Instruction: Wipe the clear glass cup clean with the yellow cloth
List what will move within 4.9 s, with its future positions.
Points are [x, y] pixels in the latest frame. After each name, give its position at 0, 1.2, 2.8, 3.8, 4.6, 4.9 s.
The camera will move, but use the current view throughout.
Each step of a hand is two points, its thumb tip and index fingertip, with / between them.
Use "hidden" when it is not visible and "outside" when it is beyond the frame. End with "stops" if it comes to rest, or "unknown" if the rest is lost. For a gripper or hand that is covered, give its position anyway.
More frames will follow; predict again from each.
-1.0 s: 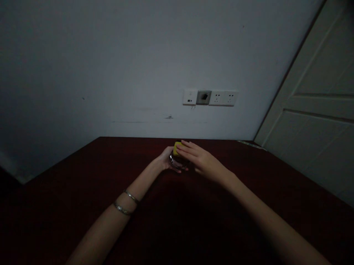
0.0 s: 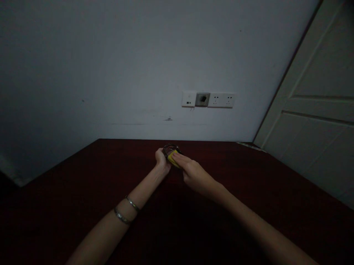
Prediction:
yellow cloth with dark edging: [173, 158] [192, 157] [191, 163] hidden [197, 152] [191, 150]
right hand: [186, 171]/[168, 156] [193, 157]/[191, 143] [189, 159]/[185, 154] unknown

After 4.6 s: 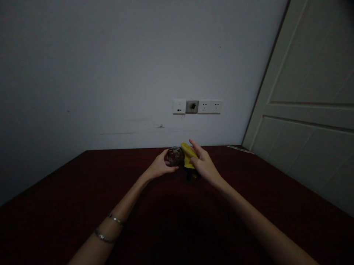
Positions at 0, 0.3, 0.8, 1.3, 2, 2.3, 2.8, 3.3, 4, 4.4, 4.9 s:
yellow cloth with dark edging: [189, 158] [183, 156] [181, 155] [188, 155] [189, 153] [186, 159] [183, 158] [181, 157] [181, 159] [178, 156] [181, 157]
right hand: [191, 160]/[188, 140] [186, 165]/[180, 142] [184, 167]/[179, 142] [189, 159]/[184, 141] [192, 157]/[186, 142] [185, 155]/[181, 150] [179, 154]/[177, 144] [175, 152]/[173, 146] [174, 151]/[173, 145] [175, 158]/[171, 150] [178, 154]/[174, 147]

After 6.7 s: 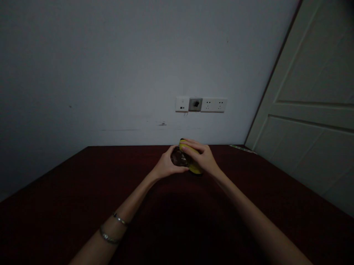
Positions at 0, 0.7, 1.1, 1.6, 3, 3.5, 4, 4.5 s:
left hand: [188, 169]/[183, 147] [187, 170]/[183, 149] [183, 164]/[185, 150] [180, 164]/[186, 147] [186, 161]/[183, 147] [184, 159]/[183, 150] [182, 157]/[184, 149] [186, 167]/[183, 146]
right hand: [183, 149]/[180, 143] [185, 146]/[182, 141] [185, 148]/[181, 141] [186, 146]/[183, 137] [185, 146]/[182, 139] [189, 146]/[185, 137] [182, 163]/[186, 136] [183, 158]/[185, 136]

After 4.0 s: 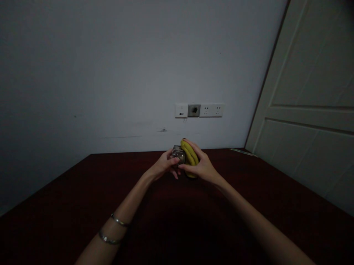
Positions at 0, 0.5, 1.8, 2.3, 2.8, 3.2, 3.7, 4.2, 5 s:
yellow cloth with dark edging: [190, 157] [189, 158] [185, 152] [182, 154] [190, 160] [186, 153] [181, 154] [182, 154] [186, 151]
left hand: [180, 161]/[183, 153] [185, 171]/[181, 150] [186, 173]/[184, 147] [186, 172]/[183, 151] [188, 174]/[185, 150] [188, 172]/[184, 150] [186, 169]/[180, 152] [186, 169]/[181, 152] [189, 168]/[184, 153]
right hand: [181, 166]/[184, 140] [182, 162]/[183, 141] [183, 155]/[178, 148] [181, 159]/[174, 151] [186, 148]/[182, 144] [184, 152]/[179, 146] [180, 161]/[173, 153] [180, 161]/[174, 154] [186, 155]/[181, 148]

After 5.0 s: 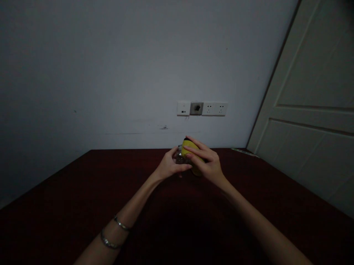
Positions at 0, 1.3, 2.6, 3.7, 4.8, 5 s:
yellow cloth with dark edging: [190, 151] [193, 155] [192, 157] [194, 157] [190, 151] [193, 157]
left hand: [192, 168]/[187, 152] [189, 160]/[187, 156] [189, 168]/[183, 146] [190, 171]/[188, 146] [190, 166]/[182, 146] [191, 170]/[184, 146]
right hand: [189, 155]/[185, 147] [187, 170]/[187, 139] [191, 153]/[185, 144] [190, 147]/[187, 141] [186, 153]/[182, 144] [189, 148]/[185, 142]

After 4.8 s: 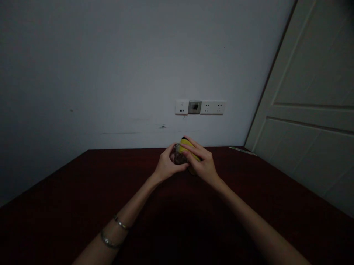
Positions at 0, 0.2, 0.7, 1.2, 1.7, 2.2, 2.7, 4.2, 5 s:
yellow cloth with dark edging: [189, 150] [192, 157] [190, 153] [191, 156] [192, 156] [192, 155] [195, 157] [189, 151] [191, 154]
left hand: [189, 165]/[181, 145] [190, 169]/[183, 146] [189, 167]/[182, 146] [191, 167]/[183, 147] [191, 169]/[184, 149] [191, 172]/[183, 147] [187, 164]/[185, 152] [186, 165]/[180, 141] [189, 167]/[184, 142]
right hand: [185, 153]/[181, 144] [188, 148]/[184, 142] [186, 152]/[182, 145] [188, 150]/[184, 143] [190, 149]/[186, 142] [191, 150]/[186, 143] [189, 160]/[188, 139] [185, 155]/[182, 146] [186, 149]/[183, 141]

